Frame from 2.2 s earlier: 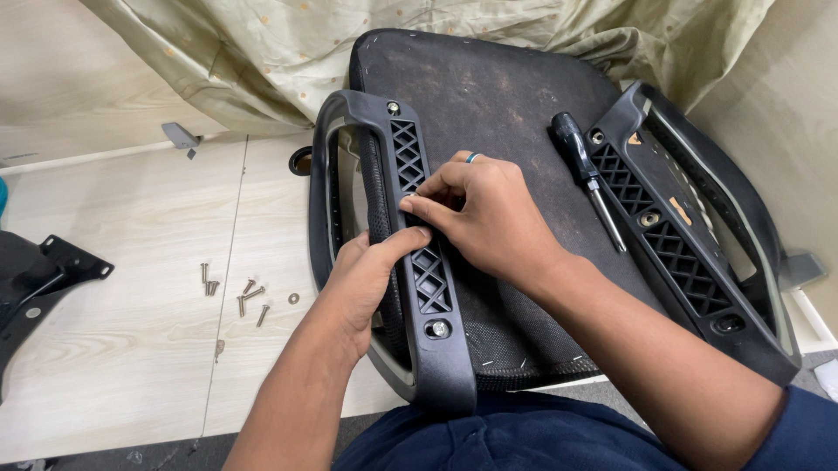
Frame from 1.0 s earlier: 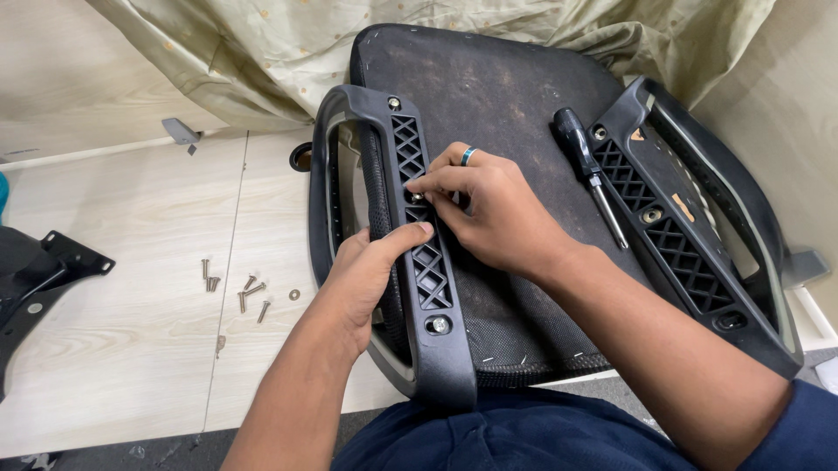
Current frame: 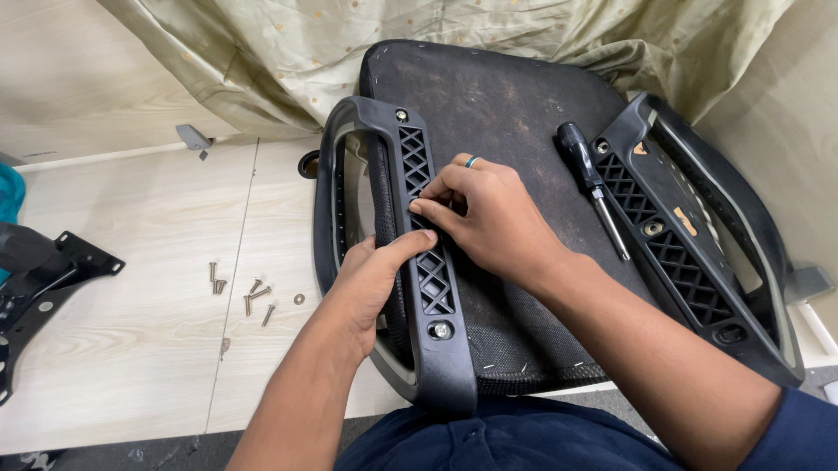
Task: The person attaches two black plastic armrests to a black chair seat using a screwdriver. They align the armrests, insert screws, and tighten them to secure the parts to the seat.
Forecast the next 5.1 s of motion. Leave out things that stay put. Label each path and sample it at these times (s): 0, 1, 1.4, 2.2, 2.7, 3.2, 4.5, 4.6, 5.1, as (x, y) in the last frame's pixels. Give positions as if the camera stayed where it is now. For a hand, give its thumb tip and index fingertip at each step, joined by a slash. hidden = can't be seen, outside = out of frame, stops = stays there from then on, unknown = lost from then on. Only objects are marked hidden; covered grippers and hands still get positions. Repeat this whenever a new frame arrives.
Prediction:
left hand: (430, 236)/(430, 245) (430, 234)/(429, 247) (416, 215)/(425, 239) (419, 217)/(428, 233) (430, 211)/(429, 248) (430, 224)/(431, 236) (420, 217)/(431, 225) stops
right hand: (418, 208)/(425, 198) (428, 210)/(415, 197) (424, 208)/(418, 197) (420, 202)/(410, 186) (427, 200)/(419, 189) (421, 201)/(422, 194) (413, 196)/(414, 181) (419, 202)/(413, 191) (412, 200)/(409, 192)

